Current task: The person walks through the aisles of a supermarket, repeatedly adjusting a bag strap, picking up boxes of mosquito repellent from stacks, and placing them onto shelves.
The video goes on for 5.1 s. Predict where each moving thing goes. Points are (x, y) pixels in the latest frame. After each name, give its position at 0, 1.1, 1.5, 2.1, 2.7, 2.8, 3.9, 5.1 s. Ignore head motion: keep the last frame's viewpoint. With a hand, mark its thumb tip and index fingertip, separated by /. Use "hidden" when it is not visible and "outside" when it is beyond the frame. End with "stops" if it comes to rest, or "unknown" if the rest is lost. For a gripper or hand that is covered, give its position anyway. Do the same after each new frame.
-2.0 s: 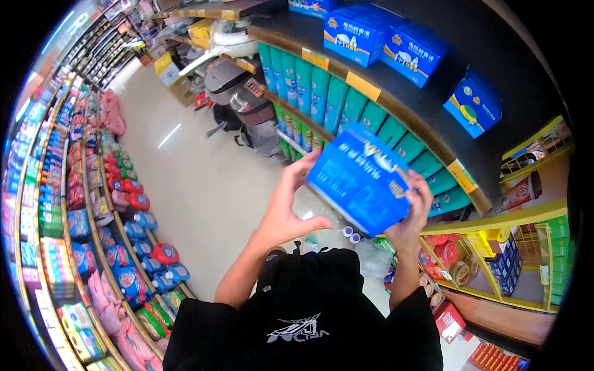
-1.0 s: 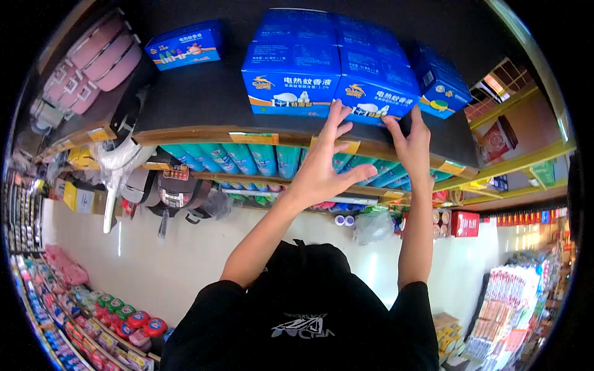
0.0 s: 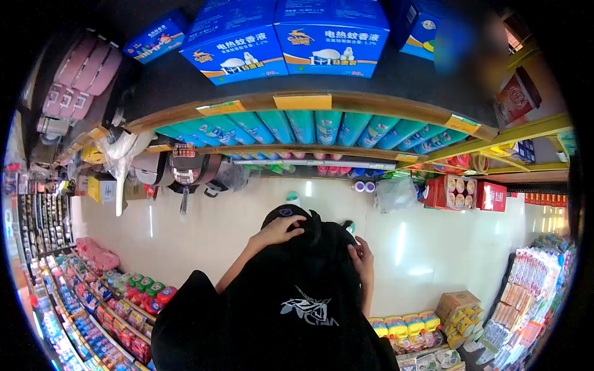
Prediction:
left hand: (303, 233)/(304, 221) (411, 294)/(406, 290) (425, 305)/(434, 299) (467, 279)/(473, 271) (477, 272)/(467, 272) (489, 270)/(479, 275) (509, 329)/(509, 327) (506, 288)/(504, 287)
right hand: (349, 247)/(355, 238) (395, 296)/(396, 294) (418, 302)/(416, 301) (458, 280)/(458, 276) (484, 284)/(485, 280) (483, 285)/(483, 283) (475, 314)/(473, 311) (519, 321)/(518, 317)

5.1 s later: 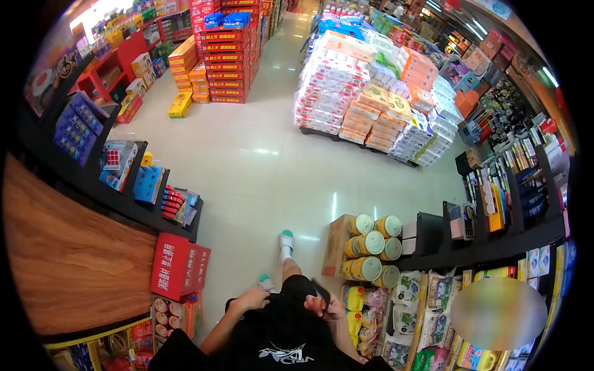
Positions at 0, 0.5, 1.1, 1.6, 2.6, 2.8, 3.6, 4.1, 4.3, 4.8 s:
left hand: (267, 301)/(268, 297) (261, 239)/(270, 237) (286, 197)/(282, 197) (314, 140)/(314, 147) (277, 101)/(280, 103) (266, 107)/(266, 109) (271, 65)/(269, 66) (282, 60)/(277, 63) (287, 61)/(283, 65) (283, 45)/(281, 48)
right hand: (334, 308)/(321, 311) (293, 258)/(294, 257) (341, 189)/(335, 188) (303, 196)/(302, 200) (288, 122)/(286, 126) (290, 102)/(288, 104) (278, 88)/(276, 93) (308, 56)/(304, 60) (311, 49)/(310, 54) (292, 77)/(292, 82)

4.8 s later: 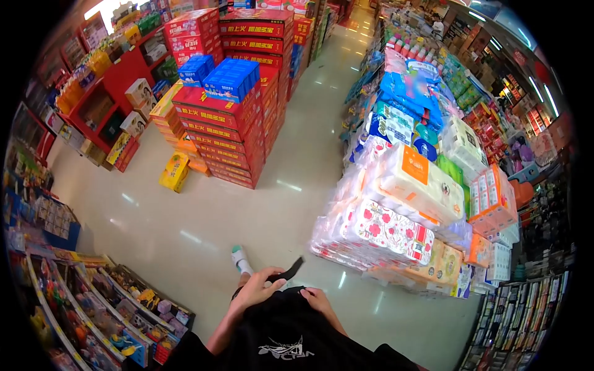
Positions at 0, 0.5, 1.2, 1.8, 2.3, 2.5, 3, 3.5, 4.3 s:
blue mosquito repellent box: (193, 73) (193, 73) (193, 73) (193, 73) (193, 73) (193, 73) (193, 73) (193, 74) (183, 83)
left hand: (285, 282)/(283, 272) (245, 240)/(248, 233) (185, 199)/(190, 196) (200, 154)/(201, 153) (190, 113)/(191, 111) (178, 83)/(178, 82) (179, 82)/(181, 81) (181, 80)/(182, 78) (176, 91)/(184, 80)
right hand: (301, 290)/(299, 292) (271, 255)/(266, 251) (209, 209)/(210, 217) (233, 186)/(240, 185) (206, 126)/(211, 123) (189, 103)/(194, 99) (183, 88)/(200, 80) (187, 89)/(201, 81) (182, 92)/(197, 79)

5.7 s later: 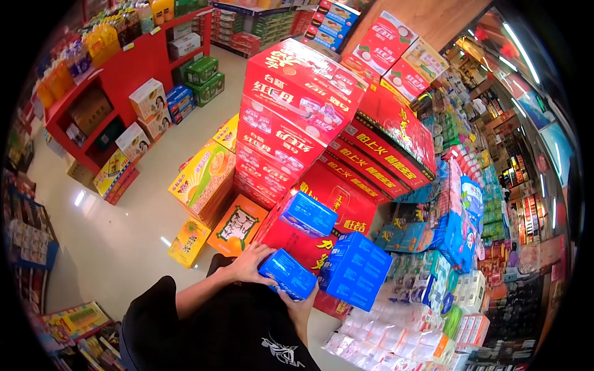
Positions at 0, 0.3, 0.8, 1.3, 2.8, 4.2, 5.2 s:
blue mosquito repellent box: (288, 275) (289, 280) (290, 287) (289, 288) outside outside outside
left hand: (274, 285)/(277, 252) (274, 290)/(277, 255) (273, 295)/(280, 263) (273, 296)/(282, 263) (316, 368)/(351, 356) outside outside
right hand: (280, 291)/(312, 276) (280, 296)/(313, 283) (278, 302)/(312, 293) (277, 302)/(310, 293) outside outside outside

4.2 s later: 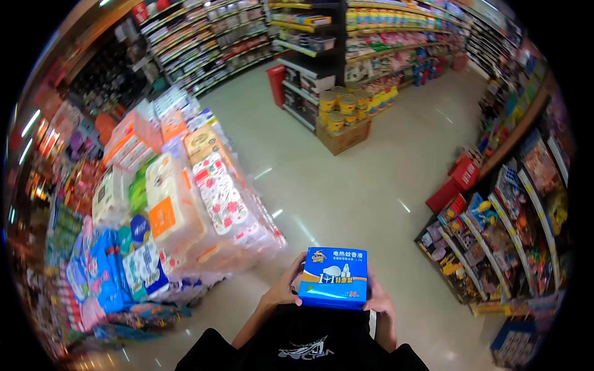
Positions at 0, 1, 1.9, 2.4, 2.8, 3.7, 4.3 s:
blue mosquito repellent box: (334, 276) (390, 301) (402, 311) (409, 301) (412, 285) (426, 237) (419, 237)
left hand: (299, 305)/(307, 252) (354, 309)/(379, 264) (374, 324)/(390, 277) (382, 308)/(399, 265) (385, 289)/(401, 250) (400, 230)/(416, 204) (393, 231)/(406, 206)
right hand: (365, 310)/(360, 258) (397, 341)/(415, 301) (406, 346)/(426, 308) (408, 336)/(431, 303) (411, 319)/(433, 290) (425, 270)/(443, 252) (421, 269)/(437, 249)

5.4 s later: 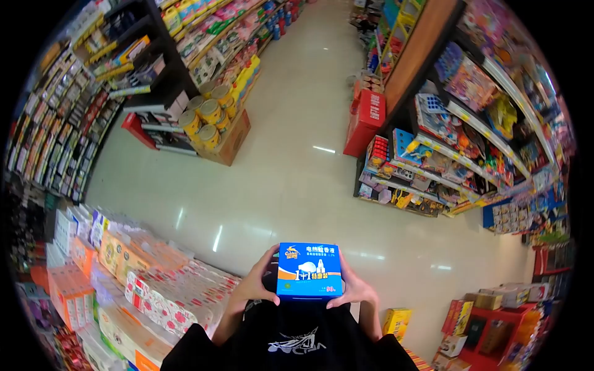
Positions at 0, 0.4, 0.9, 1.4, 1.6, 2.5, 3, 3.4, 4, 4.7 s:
blue mosquito repellent box: (309, 271) (285, 232) (304, 151) (309, 95) (307, 81) (296, 31) (328, 16) (336, 19) (333, 8) (352, 3)
left hand: (282, 306)/(280, 246) (255, 261)/(259, 210) (281, 161)/(281, 135) (293, 98)/(288, 89) (290, 82)/(289, 76) (280, 32)/(285, 29) (315, 14)/(317, 16) (326, 17)/(326, 18) (325, 7)/(324, 8) (344, 2)/(345, 1)
right hand: (327, 307)/(336, 248) (304, 272)/(312, 214) (320, 180)/(323, 147) (324, 107)/(325, 94) (319, 92)/(322, 81) (299, 33)/(312, 36) (331, 16)/(344, 23) (338, 19)/(346, 24) (334, 8)/(342, 10) (351, 4)/(357, 7)

